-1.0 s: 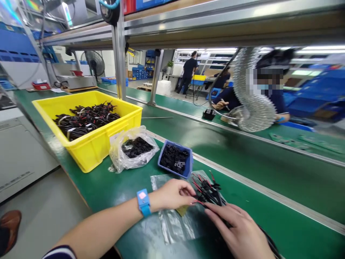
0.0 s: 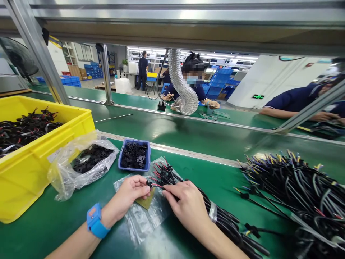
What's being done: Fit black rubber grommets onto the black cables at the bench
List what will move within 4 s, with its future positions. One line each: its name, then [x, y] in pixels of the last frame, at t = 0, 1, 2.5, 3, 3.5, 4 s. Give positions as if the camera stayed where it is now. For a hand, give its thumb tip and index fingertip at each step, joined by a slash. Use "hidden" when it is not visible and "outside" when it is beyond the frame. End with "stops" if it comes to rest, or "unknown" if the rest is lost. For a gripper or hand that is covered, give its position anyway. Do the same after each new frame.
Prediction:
black cable with red wire end: [161, 188] [159, 193] [162, 202] stops
black rubber grommet: [149, 184] [149, 184] [159, 202] [160, 201] stops
left hand: [153, 188]/[148, 185] [153, 187]/[147, 184] [159, 201]/[161, 205] [160, 206]/[162, 202] [164, 209]/[162, 202] [165, 212]/[162, 204]
right hand: [166, 188]/[161, 191] [165, 191]/[159, 196] [165, 200]/[170, 215] [165, 199]/[166, 212] stops

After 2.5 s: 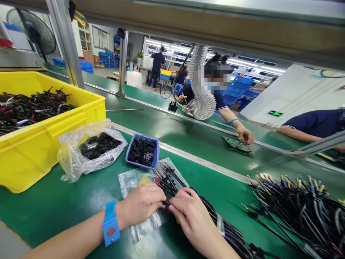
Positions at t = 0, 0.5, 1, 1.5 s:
left hand: [166, 203]/[167, 206] [166, 207]/[168, 203] [169, 212]/[168, 204] [170, 214]/[167, 205]
right hand: [171, 203]/[176, 220] [173, 202]/[171, 215] stops

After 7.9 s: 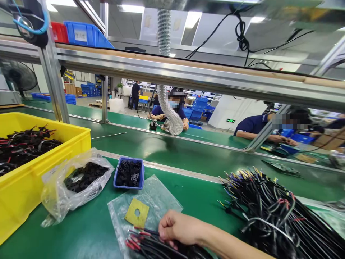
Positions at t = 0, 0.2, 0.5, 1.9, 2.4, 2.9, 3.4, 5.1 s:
black cable with red wire end: [154, 232] [151, 203] [149, 206] [150, 198] [147, 201] [148, 205] [147, 211] [148, 221]
black rubber grommet: hidden hidden hidden [134, 193] [135, 195] [143, 202] [143, 210] [146, 221]
right hand: [161, 235]/[164, 240] [158, 213]/[154, 216] [160, 213]/[148, 210] [153, 204]/[151, 204] [153, 202]/[152, 209] [151, 207]/[150, 212] [151, 210]/[152, 220] [150, 220]/[153, 228]

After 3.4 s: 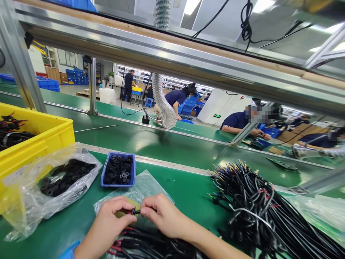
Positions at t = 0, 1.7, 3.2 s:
black cable with red wire end: [138, 212] [138, 223] [141, 212]
black rubber grommet: [133, 212] [137, 224] [139, 212]
left hand: [133, 215]/[136, 214] [138, 225]/[142, 228] [139, 220]/[138, 212]
right hand: [142, 211]/[143, 222] [141, 222]/[144, 231] [140, 214]/[146, 223]

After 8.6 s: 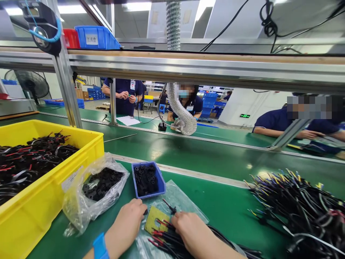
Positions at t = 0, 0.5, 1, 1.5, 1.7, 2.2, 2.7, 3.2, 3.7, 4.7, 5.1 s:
black cable with red wire end: [170, 226] [170, 223] [171, 216] [172, 216] [172, 218] [175, 232] [175, 236] [174, 232] [174, 230] [177, 229] [186, 200]
black rubber grommet: [146, 212] [147, 215] [154, 212] [157, 206] [158, 211] [171, 230] [172, 236] [172, 231] [171, 230] [174, 227] [185, 197]
left hand: [139, 214]/[147, 217] [142, 212]/[150, 218] [154, 214]/[158, 214] [162, 208]/[156, 207] [160, 216]/[161, 213] [168, 232]/[171, 235] [169, 230]/[172, 238] [168, 240]/[172, 232] [168, 237]/[171, 229] [158, 223]/[168, 214] [150, 209]/[159, 202]
right hand: [183, 228]/[176, 231] [180, 225]/[177, 228] [178, 222]/[176, 225] [178, 223]/[178, 230] [177, 223]/[177, 230] [180, 233]/[182, 247] [180, 238]/[186, 245] [179, 236]/[181, 247] [180, 234]/[182, 244] [184, 234]/[184, 242] [188, 207]/[190, 215]

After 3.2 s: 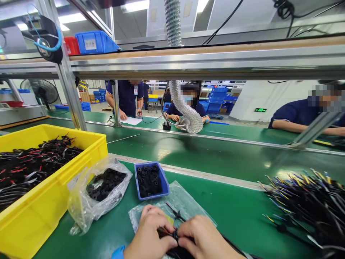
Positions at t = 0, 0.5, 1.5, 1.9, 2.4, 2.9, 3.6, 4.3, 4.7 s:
black cable with red wire end: [177, 236] [177, 234] [180, 233] [190, 203] [176, 211] stops
black rubber grommet: [175, 235] [174, 233] [177, 231] [189, 200] [181, 214] stops
left hand: [171, 244]/[175, 236] [170, 241]/[174, 232] [160, 226]/[170, 217] [152, 211]/[161, 204] [152, 189]/[154, 190] [152, 185]/[158, 186] [148, 215]/[157, 211] [147, 220]/[151, 218] [152, 221]/[152, 221]
right hand: [183, 241]/[184, 252] [184, 238]/[185, 249] [187, 239]/[187, 248] [192, 210]/[194, 219] [190, 230]/[188, 233] [192, 231]/[183, 230] [189, 234]/[184, 239] [186, 232]/[180, 237] [182, 230]/[177, 234]

